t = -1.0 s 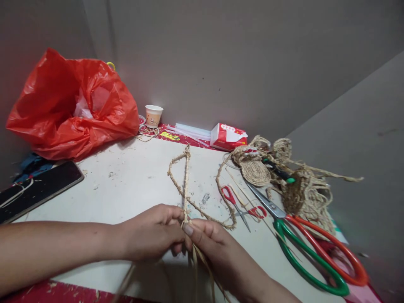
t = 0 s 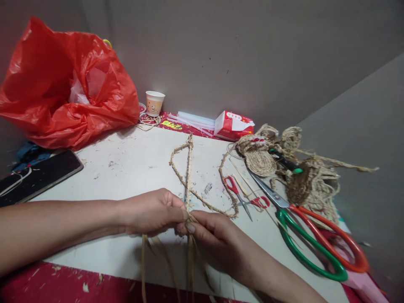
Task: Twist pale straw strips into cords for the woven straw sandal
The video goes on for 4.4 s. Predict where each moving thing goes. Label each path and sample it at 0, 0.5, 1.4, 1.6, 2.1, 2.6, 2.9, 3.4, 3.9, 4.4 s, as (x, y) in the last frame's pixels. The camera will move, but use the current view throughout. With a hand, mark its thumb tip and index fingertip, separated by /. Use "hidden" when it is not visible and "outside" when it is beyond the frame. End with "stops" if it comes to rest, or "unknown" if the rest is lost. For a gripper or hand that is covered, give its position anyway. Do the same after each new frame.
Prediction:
left hand: (193, 217)/(182, 232) (192, 220)/(183, 238) (196, 217)/(187, 235) (195, 214)/(185, 230) (193, 216)/(185, 235) (189, 219)/(187, 239) (186, 224)/(186, 239) (184, 221)/(183, 227) (186, 221)/(189, 240) (184, 220)/(182, 238)
right hand: (186, 224)/(188, 241) (186, 221)/(203, 244) (169, 270)/(170, 271) (197, 242)/(208, 263) (190, 213)/(199, 244) (186, 211)/(194, 241) (184, 213)/(195, 244) (185, 213)/(186, 234) (184, 218)/(188, 239) (186, 221)/(186, 240)

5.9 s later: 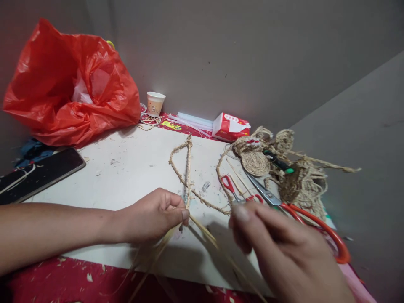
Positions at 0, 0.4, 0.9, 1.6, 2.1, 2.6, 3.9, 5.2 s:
left hand: (194, 216)/(186, 230) (197, 214)/(189, 231) (180, 217)/(173, 229) (182, 269)/(176, 273) (194, 218)/(192, 235) (195, 216)/(185, 232) (197, 218)/(183, 227) (167, 250)/(174, 245)
right hand: (228, 211)/(230, 233) (187, 213)/(196, 239) (187, 211)/(194, 239) (189, 212)/(192, 235) (188, 215)/(192, 236) (184, 219)/(189, 237) unknown

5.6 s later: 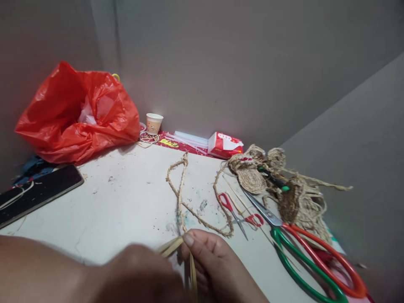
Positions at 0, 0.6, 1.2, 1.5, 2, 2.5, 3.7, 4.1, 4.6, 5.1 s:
braided straw cord with loose strands: (179, 202) (186, 205) (187, 205) (187, 206) (190, 205) (190, 204) (187, 206) (186, 208) (185, 207) (181, 208)
left hand: (175, 282)/(175, 299) (182, 245)/(184, 262) (192, 243)/(179, 252) (184, 248)/(177, 246) (186, 247)/(188, 258) (197, 242)/(175, 250) (198, 249)/(179, 255) (198, 248)/(177, 259) (174, 254)/(171, 270) outside
right hand: (184, 233)/(187, 258) (181, 241)/(184, 262) (184, 248)/(188, 267) (184, 244)/(188, 266) (184, 245)/(188, 263) (187, 243)/(194, 263) unknown

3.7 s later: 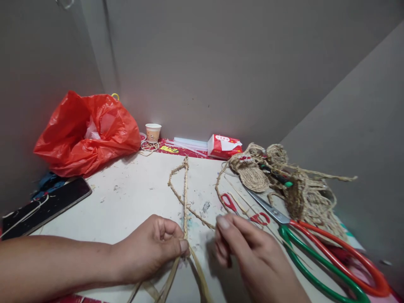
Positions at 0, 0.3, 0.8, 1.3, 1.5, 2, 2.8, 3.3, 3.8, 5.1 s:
left hand: (196, 246)/(182, 255) (197, 246)/(179, 259) (177, 255)/(175, 271) outside (182, 238)/(177, 235) (188, 243)/(182, 266) (184, 249)/(177, 263) (192, 250)/(187, 268) (195, 251)/(186, 267) unknown

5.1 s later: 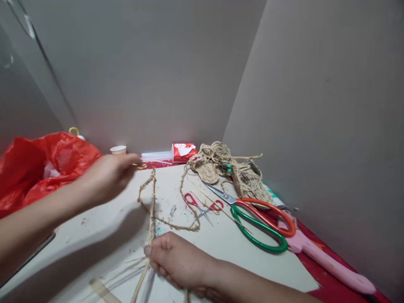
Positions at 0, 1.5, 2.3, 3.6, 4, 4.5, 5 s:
braided straw cord with loose strands: (152, 219) (151, 234) (142, 238) (137, 233) (139, 238) (148, 244) (137, 243)
right hand: (148, 248)/(156, 269) (141, 260)/(156, 276) (135, 258)/(151, 274) (138, 263)/(153, 280) (134, 265)/(145, 300) (135, 273)/(152, 283) (132, 274)/(146, 283)

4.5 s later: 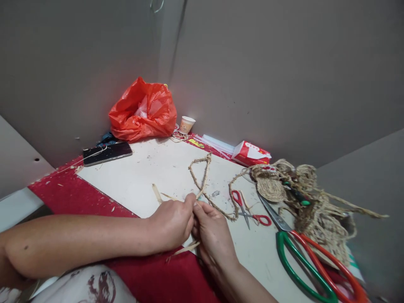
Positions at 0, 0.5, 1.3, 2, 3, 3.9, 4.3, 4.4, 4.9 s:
braided straw cord with loose strands: (201, 192) (197, 186) (194, 180) (196, 180) (196, 180) (198, 183) (197, 179) stops
left hand: (190, 215)/(193, 205) (180, 221)/(193, 196) (188, 201)/(186, 205) (192, 201)/(186, 210) (189, 202)/(180, 205) (190, 200)/(185, 210) (190, 199)/(183, 206) (190, 199)/(183, 206) (191, 199)/(186, 208)
right hand: (191, 199)/(195, 214) (189, 198)/(191, 211) (187, 199)/(189, 215) (190, 205)/(185, 211) (195, 201)/(204, 219) (205, 227)/(203, 231) (197, 212)/(198, 216) (193, 208)/(195, 217) (188, 206)/(195, 212)

